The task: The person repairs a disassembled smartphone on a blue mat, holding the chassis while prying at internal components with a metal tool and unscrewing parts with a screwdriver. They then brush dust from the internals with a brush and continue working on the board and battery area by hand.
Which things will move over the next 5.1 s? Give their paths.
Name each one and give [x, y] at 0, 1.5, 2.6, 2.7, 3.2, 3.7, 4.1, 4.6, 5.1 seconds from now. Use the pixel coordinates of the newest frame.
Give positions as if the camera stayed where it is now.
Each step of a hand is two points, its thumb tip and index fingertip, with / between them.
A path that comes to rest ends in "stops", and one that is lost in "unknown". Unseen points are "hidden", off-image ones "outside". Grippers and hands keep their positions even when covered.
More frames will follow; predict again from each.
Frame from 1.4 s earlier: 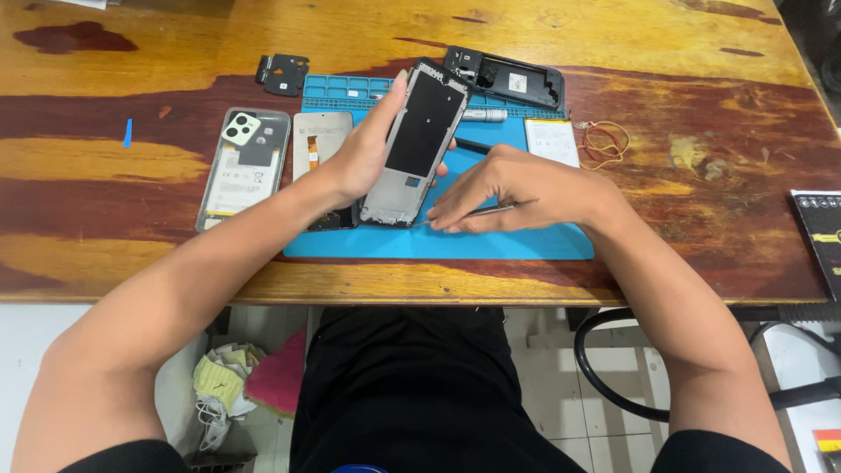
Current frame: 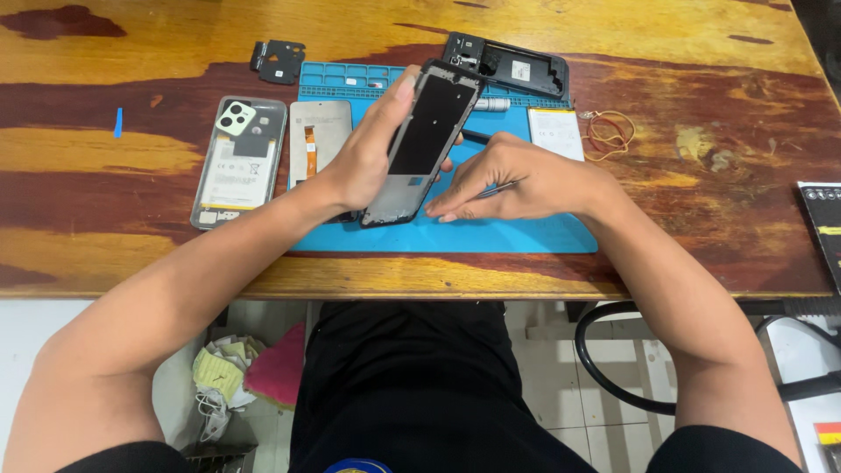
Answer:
thin metal pry tool: [489, 192] [484, 133] [562, 68] [565, 73] [531, 85] [505, 114] [502, 112] [514, 122] [517, 126]
left hand: [401, 86]/[452, 91] [384, 68]/[452, 117] [379, 60]/[449, 99] [382, 61]/[452, 99] [385, 60]/[455, 100] [384, 57]/[459, 97] [380, 58]/[456, 95] [391, 70]/[435, 83] [398, 95]/[433, 75]
right hand: [458, 221]/[435, 211] [458, 117]/[450, 79] outside/[510, 66] [581, 12]/[521, 86] [507, 61]/[513, 8] [485, 100]/[471, 72] [481, 102]/[470, 72] [482, 99]/[473, 70] [492, 98]/[475, 92]

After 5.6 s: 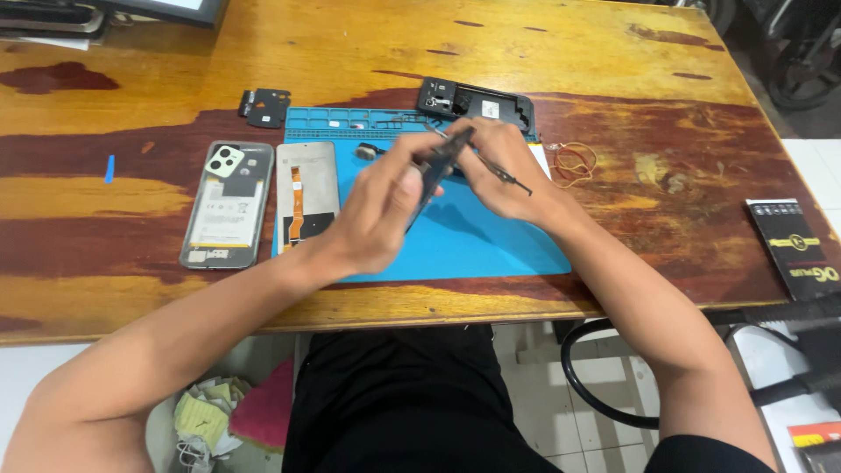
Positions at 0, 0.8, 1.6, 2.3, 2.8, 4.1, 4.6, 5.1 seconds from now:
smartphone chassis with circuit board: [434, 177] [396, 165] [403, 169] [402, 169] [397, 166] [387, 162] stops
thin metal pry tool: [489, 163] [483, 163] [492, 153] [482, 154] [490, 161] [463, 194] [464, 204] [460, 207]
left hand: [410, 173]/[438, 146] [365, 113]/[405, 117] [376, 119]/[412, 106] [374, 115]/[411, 99] [369, 114]/[409, 100] [356, 104]/[394, 114] stops
right hand: [449, 142]/[449, 151] [453, 141]/[443, 148] [466, 125]/[450, 134] [454, 134]/[445, 126] [456, 141]/[449, 169] [436, 194]/[443, 220] [433, 210]/[446, 236] [429, 217]/[446, 246]

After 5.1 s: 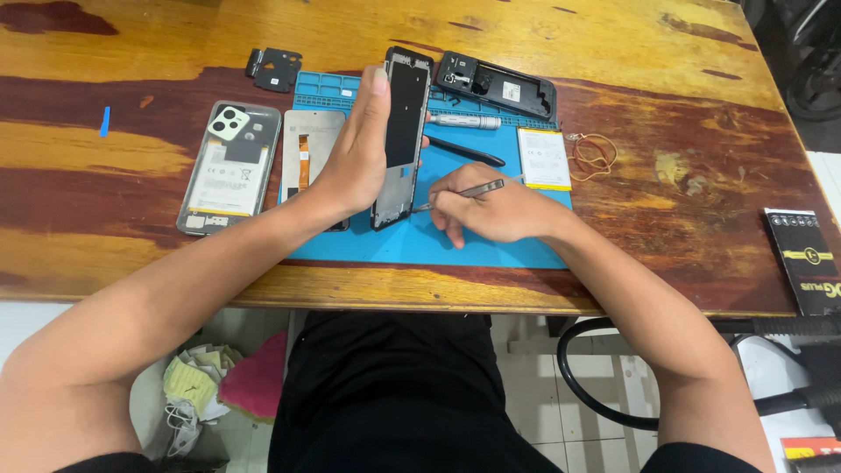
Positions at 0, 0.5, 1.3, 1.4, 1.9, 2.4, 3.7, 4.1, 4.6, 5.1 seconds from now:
smartphone chassis with circuit board: [402, 138] [403, 143] [404, 146] [403, 143] [406, 141] [416, 151] [411, 165] [409, 162] [408, 152] [408, 147]
thin metal pry tool: [468, 193] [468, 176] [451, 211] [450, 218] [442, 224] [502, 199] [450, 194] [452, 201] [439, 232] [441, 233]
left hand: [376, 77]/[415, 89] [377, 90]/[417, 80] [373, 96]/[417, 88] [371, 87]/[416, 90] [376, 76]/[443, 107] [385, 83]/[457, 125] [393, 94]/[448, 127] [394, 91]/[447, 125] [379, 84]/[446, 117] [381, 79]/[444, 105]
right hand: [436, 200]/[451, 231] [436, 186]/[438, 219] [408, 216]/[412, 256] [405, 220]/[409, 257] [405, 220]/[401, 255] [452, 176]/[437, 208] [419, 176]/[409, 142] [418, 182]/[405, 151] [403, 216]/[384, 192] [403, 218]/[377, 184]

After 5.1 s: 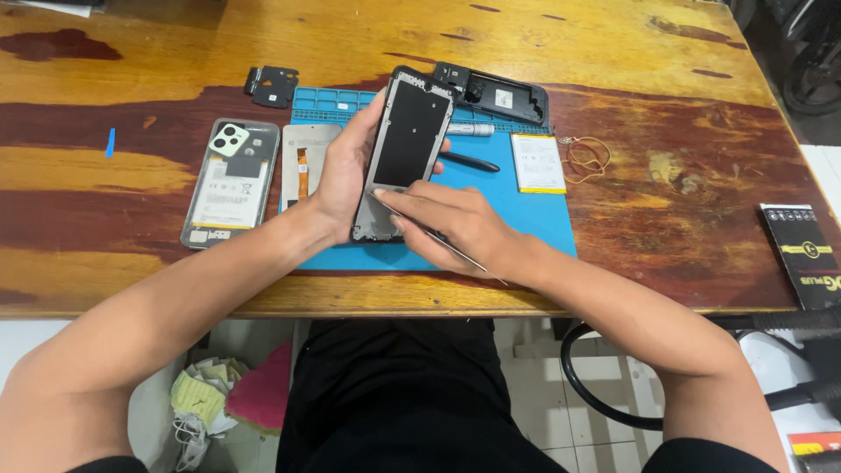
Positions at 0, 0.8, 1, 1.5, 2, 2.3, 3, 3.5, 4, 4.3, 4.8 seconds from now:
smartphone chassis with circuit board: [405, 156] [407, 157] [410, 159] [406, 157] [401, 161] [398, 163] [389, 163] [386, 141] [387, 139] [388, 140] [384, 108]
thin metal pry tool: [440, 239] [437, 263] [437, 267] [452, 245] [458, 245] [457, 236] [475, 165] [462, 176] [491, 147] [511, 127] [553, 86]
black toothbrush: [453, 156] [453, 156] [453, 156] [453, 156] [453, 156] [453, 156] [453, 156] [445, 158] [466, 86] [453, 59] [498, 25]
left hand: [376, 91]/[439, 114] [377, 96]/[442, 119] [394, 101]/[454, 128] [388, 93]/[447, 125] [385, 95]/[441, 130] [384, 96]/[437, 128] [376, 95]/[421, 133] [359, 77]/[413, 97] [354, 70]/[418, 95] [358, 73]/[414, 91] [425, 143]/[420, 67]
right hand: [402, 226]/[376, 193] [401, 251]/[368, 231] [395, 261]/[362, 239] [409, 259]/[386, 243] [425, 264]/[410, 249] [427, 256]/[411, 246] [464, 168]/[443, 162] [454, 176]/[454, 151] [481, 109]/[489, 100] [479, 80]/[482, 89] [516, 52]/[507, 95]

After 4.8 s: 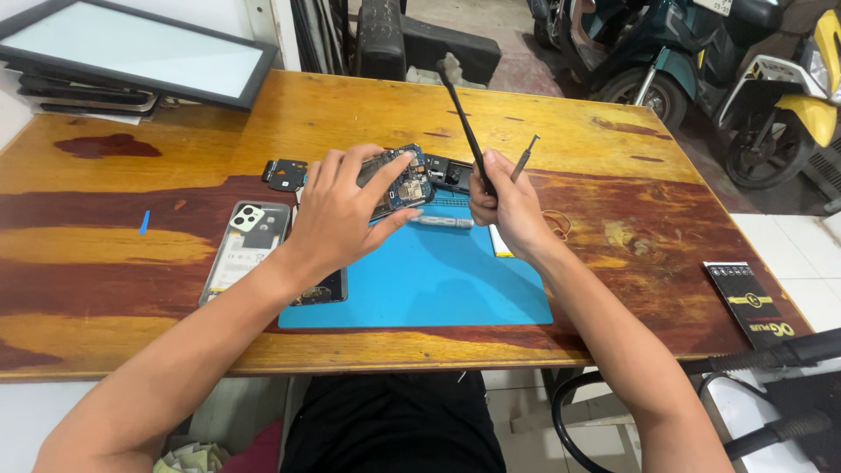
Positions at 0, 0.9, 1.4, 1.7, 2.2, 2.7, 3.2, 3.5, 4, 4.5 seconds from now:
smartphone chassis with circuit board: [378, 188] [385, 207] [391, 212] [397, 220] [415, 240] [417, 237] [418, 229] [417, 227] [419, 230] [413, 236]
thin metal pry tool: [518, 168] hidden hidden hidden hidden [464, 187] [479, 178] [484, 171] [475, 178] [468, 203]
black toothbrush: [467, 129] [472, 152] [474, 156] [494, 144] [486, 146] [498, 140] [494, 141] [493, 138] [494, 139] [498, 151]
left hand: [414, 216]/[408, 156] [426, 238]/[413, 179] [416, 241]/[405, 173] [428, 237]/[400, 162] [410, 219]/[400, 170] [414, 223]/[402, 215] [421, 233]/[421, 206] [416, 232]/[425, 203] [418, 223]/[413, 195] [404, 198]/[398, 200]
right hand: [486, 144]/[481, 176] [424, 208]/[463, 210] [422, 226]/[464, 213] [423, 196]/[469, 194] [425, 201]/[471, 191] [435, 187]/[474, 192] [445, 175]/[466, 191] [447, 169]/[467, 191] [438, 182]/[448, 186] [436, 198]/[445, 196]

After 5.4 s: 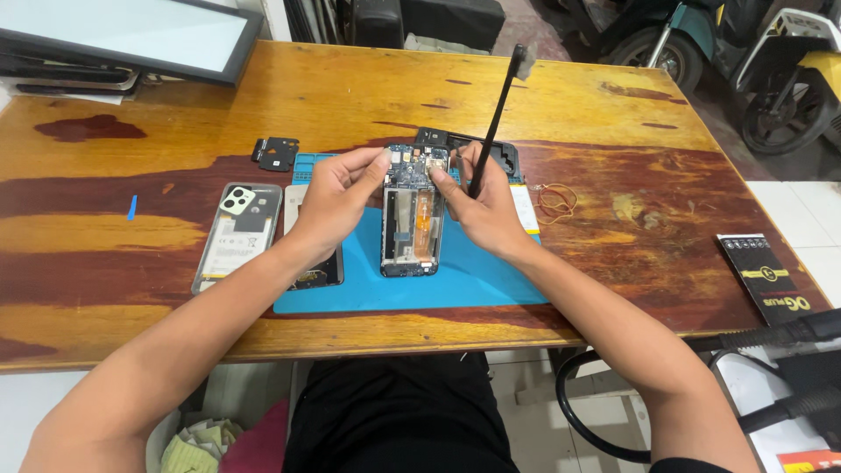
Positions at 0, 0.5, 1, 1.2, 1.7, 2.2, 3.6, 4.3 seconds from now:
black toothbrush: [495, 125] [502, 125] [491, 141] [498, 132] [504, 128] [508, 132] [511, 144] [507, 147]
left hand: [386, 156]/[405, 155] [393, 161]/[411, 149] [391, 169]/[396, 128] [399, 170]/[407, 130] [410, 191]/[409, 138] [409, 178]/[401, 138] [426, 202]/[422, 169] [423, 203]/[420, 171]
right hand: [434, 168]/[465, 175] [439, 158]/[473, 172] [443, 162]/[481, 177] [437, 167]/[477, 178] [440, 159]/[474, 176] [441, 167]/[475, 179] [442, 174]/[481, 188] [437, 179]/[476, 194]

